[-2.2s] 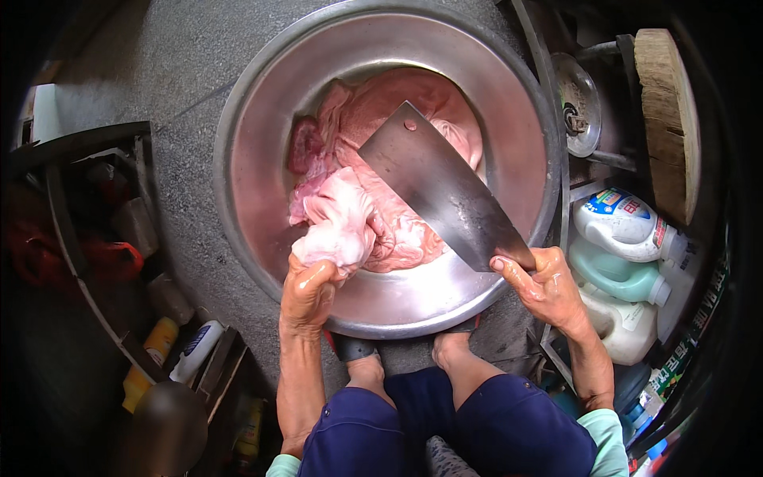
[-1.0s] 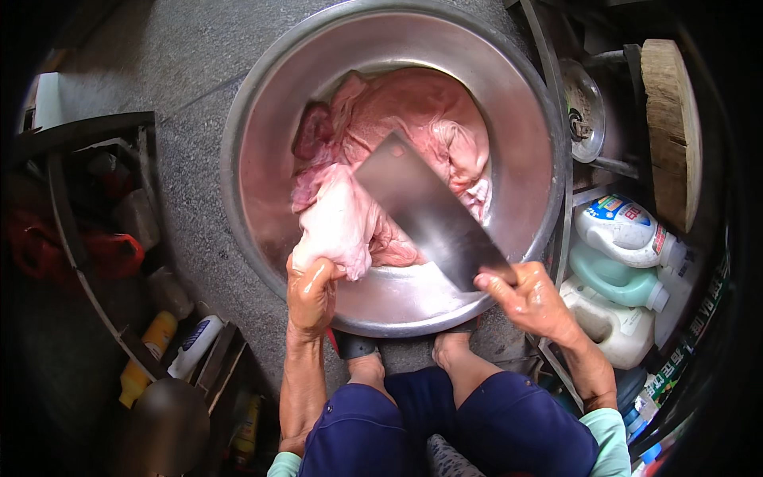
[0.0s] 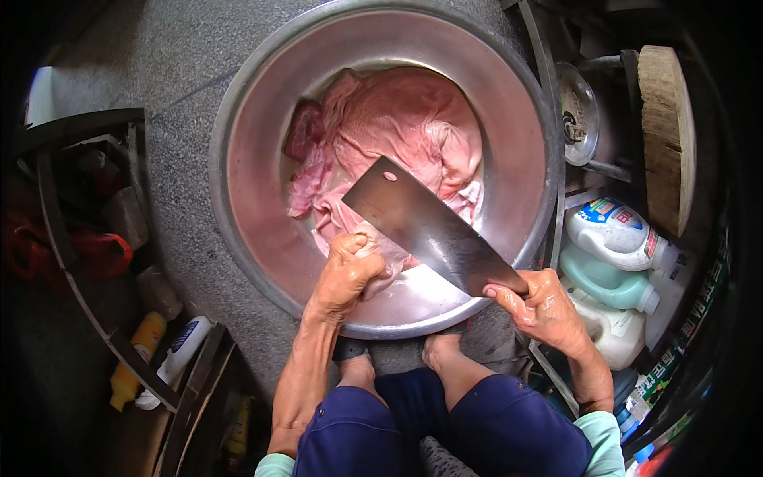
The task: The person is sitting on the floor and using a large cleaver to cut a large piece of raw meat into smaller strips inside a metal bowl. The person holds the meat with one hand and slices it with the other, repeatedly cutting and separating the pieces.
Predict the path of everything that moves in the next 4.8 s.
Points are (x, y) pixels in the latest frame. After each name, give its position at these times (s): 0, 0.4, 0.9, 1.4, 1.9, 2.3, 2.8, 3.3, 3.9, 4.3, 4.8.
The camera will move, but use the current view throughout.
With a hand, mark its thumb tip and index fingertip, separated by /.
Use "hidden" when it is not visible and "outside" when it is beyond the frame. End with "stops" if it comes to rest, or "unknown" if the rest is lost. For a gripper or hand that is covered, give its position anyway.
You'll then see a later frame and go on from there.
large steel cleaver: (427, 229) (400, 256) (410, 269) (468, 187) (459, 184) (386, 199) (437, 164) (410, 197) (436, 203) (447, 179) (429, 188)
large piece of raw pink meat: (379, 161) (386, 165) (382, 169) (376, 178) (371, 165) (396, 145) (362, 168) (399, 158) (387, 163) (371, 178) (376, 185)
left hand: (381, 268)/(388, 253) (368, 273)/(374, 245) (369, 283)/(377, 250) (314, 242)/(308, 215) (331, 176)/(329, 182) (329, 216)/(315, 190) (336, 213)/(318, 170) (359, 207)/(361, 187) (355, 221)/(356, 192) (352, 212)/(353, 196) (373, 236)/(372, 202)
right hand: (492, 291)/(493, 290) (479, 313)/(480, 305) (496, 313)/(497, 306) (517, 258)/(517, 258) (509, 249)/(509, 247) (464, 262)/(463, 261) (478, 225)/(480, 238) (476, 249)/(482, 254) (489, 254)/(487, 255) (496, 245)/(491, 253) (485, 246)/(495, 260)

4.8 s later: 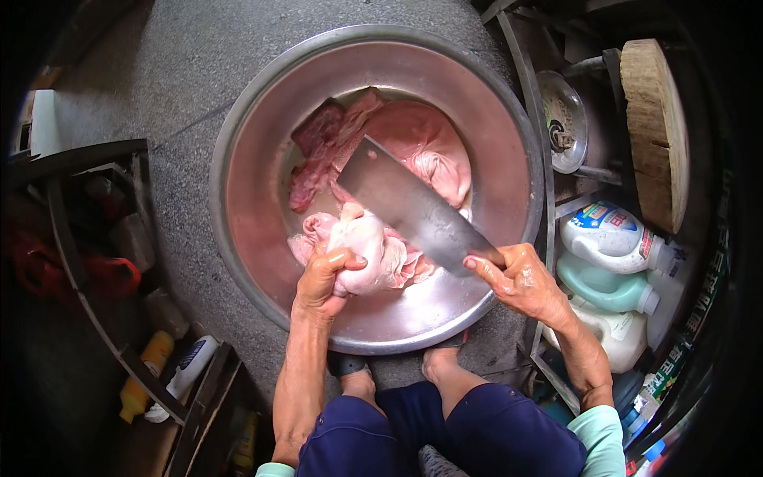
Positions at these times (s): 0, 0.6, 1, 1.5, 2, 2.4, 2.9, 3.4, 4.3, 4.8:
large steel cleaver: (415, 209) (421, 199) (426, 200) (413, 219) (391, 227) (396, 223) (379, 235) (400, 223) (386, 240) (452, 184)
large piece of raw pink meat: (364, 209) (367, 214) (366, 211) (359, 197) (382, 187) (387, 173) (384, 173) (379, 175) (378, 180) (357, 198)
left hand: (364, 258)/(361, 225) (351, 277)/(353, 229) (361, 282)/(365, 240) (364, 286)/(370, 260) (333, 272)/(328, 264) (337, 279)/(326, 226) (337, 289)/(331, 230) (338, 290)/(339, 236) (326, 291)/(327, 238) (307, 279)/(303, 202)
right hand: (470, 262)/(482, 274) (472, 263)/(473, 264) (475, 261)/(480, 267) (466, 276)/(469, 277) (452, 275)/(467, 285) (456, 271)/(464, 283) (457, 293)/(458, 293) (474, 291)/(472, 290) (461, 300)/(457, 293) (487, 256)/(484, 269)

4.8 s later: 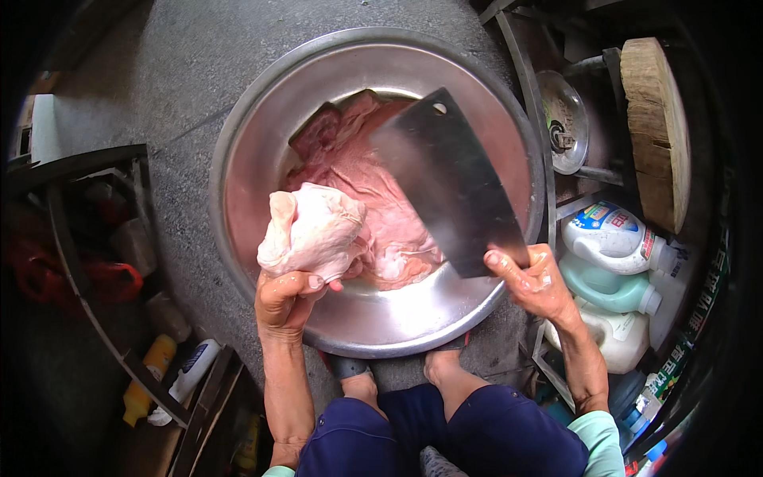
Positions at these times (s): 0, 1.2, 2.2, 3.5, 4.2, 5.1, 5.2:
large steel cleaver: (453, 187) (401, 183) (383, 189) (369, 214) (418, 162) (425, 171) (429, 171)
large piece of raw pink meat: (358, 203) (375, 202) (388, 192) (385, 192) (380, 197) (371, 204) (374, 204)
left hand: (308, 284)/(305, 206) (340, 224)/(337, 219) (345, 194)/(331, 195) (325, 239)/(322, 226) (334, 210)/(331, 201) (323, 227)/(326, 211) (327, 238)/(329, 223)
right hand: (488, 260)/(486, 272) (457, 221)/(465, 220) (445, 238)/(452, 240) (433, 249)/(443, 245) (474, 218)/(485, 220) (484, 235)/(489, 235) (485, 237)/(490, 237)

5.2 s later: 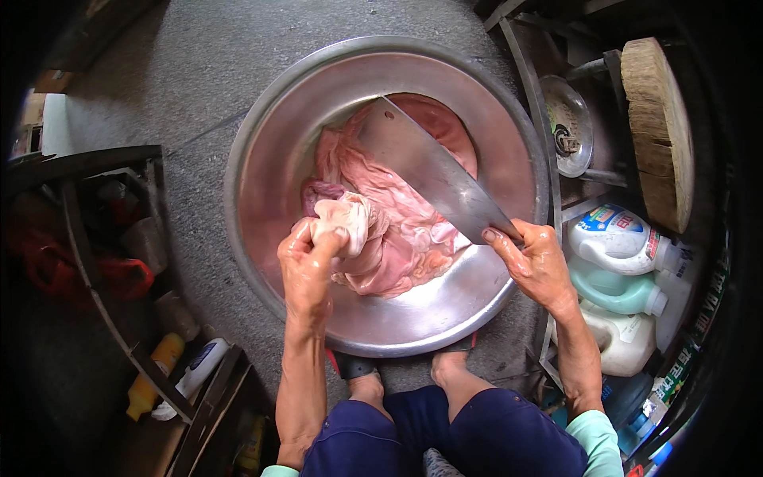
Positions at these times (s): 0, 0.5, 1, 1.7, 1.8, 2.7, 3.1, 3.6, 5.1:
large steel cleaver: (435, 174) (418, 198) (433, 180) (426, 191) (427, 191) (403, 271) (421, 227) (381, 268) (393, 242)
large piece of raw pink meat: (381, 205) (371, 219) (386, 197) (376, 213) (377, 213) (380, 198) (363, 218) (380, 199) (379, 188)
left hand: (336, 237)/(338, 224) (302, 281)/(310, 272) (301, 214)/(323, 232) (377, 287)/(383, 280) (376, 286)/(384, 280) (354, 307)/(365, 284) (338, 276)/(362, 274) (360, 316)/(365, 288) (271, 289)/(294, 296)
right hand: (490, 237)/(495, 238) (477, 257)/(483, 260) (483, 251)/(488, 253) (475, 256)/(485, 261) (476, 256)/(484, 261) (478, 309)/(477, 305) (486, 287)/(486, 278) (451, 306)/(460, 302) (451, 308)/(455, 312)

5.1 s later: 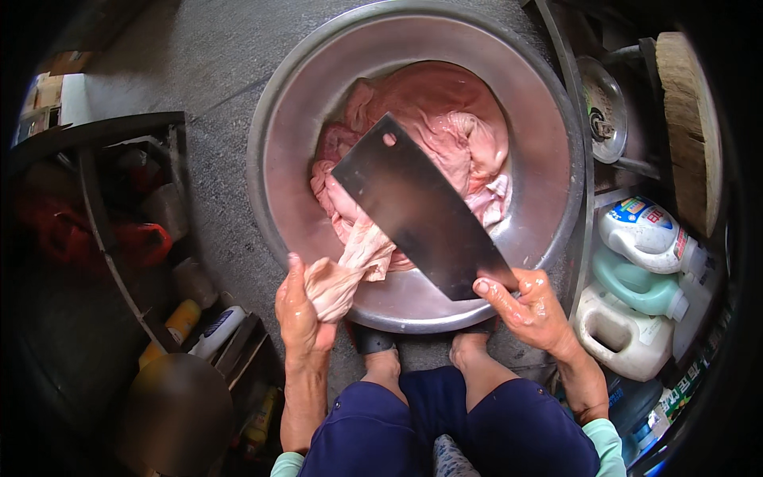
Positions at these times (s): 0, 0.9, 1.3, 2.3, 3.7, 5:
large steel cleaver: (423, 211) (417, 222) (360, 274) (372, 260) (408, 217) (392, 267)
large piece of raw pink meat: (411, 155) (391, 172) (402, 176) (394, 179) (405, 154) (401, 172)
left hand: (293, 255)/(317, 263) (327, 328)/(329, 326) (279, 290)/(276, 299) (233, 288)/(248, 292) (311, 289)/(323, 264) (324, 306)/(303, 241)
right hand: (479, 285)/(483, 290) (474, 295)/(474, 293) (422, 333)/(413, 324) (436, 325)/(447, 323) (474, 292)/(480, 286) (468, 323)/(474, 316)

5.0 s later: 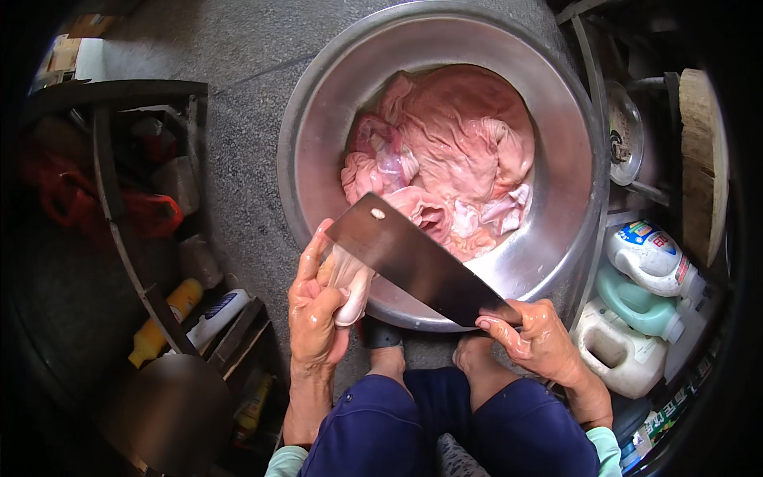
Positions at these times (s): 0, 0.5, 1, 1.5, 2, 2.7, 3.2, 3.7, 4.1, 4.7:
large steel cleaver: (415, 262) (412, 274) (396, 291) (403, 284) (426, 259) (403, 269) (453, 218) (539, 182) (601, 169) (422, 201)
large piece of raw pink meat: (435, 169) (438, 166) (433, 170) (431, 171) (425, 167) (437, 167) (423, 157) (457, 171) (523, 171) (402, 173)
left hand: (345, 297)/(326, 228) (333, 279)/(326, 228) (322, 275)/(319, 226) (318, 274)/(318, 226) (292, 285)/(284, 220) (333, 264)/(297, 214) (350, 282)/(327, 222) (459, 302)/(440, 301) (300, 98)/(411, 136) (193, 237)/(231, 256)
right hand: (485, 325)/(490, 318) (483, 350)/(485, 340) (471, 357)/(469, 350) (471, 351)/(471, 343) (472, 338)/(473, 331) (472, 345)/(473, 330) (491, 307)/(489, 301) (548, 288)/(538, 288) (593, 275)/(582, 282) (474, 268)/(480, 271)

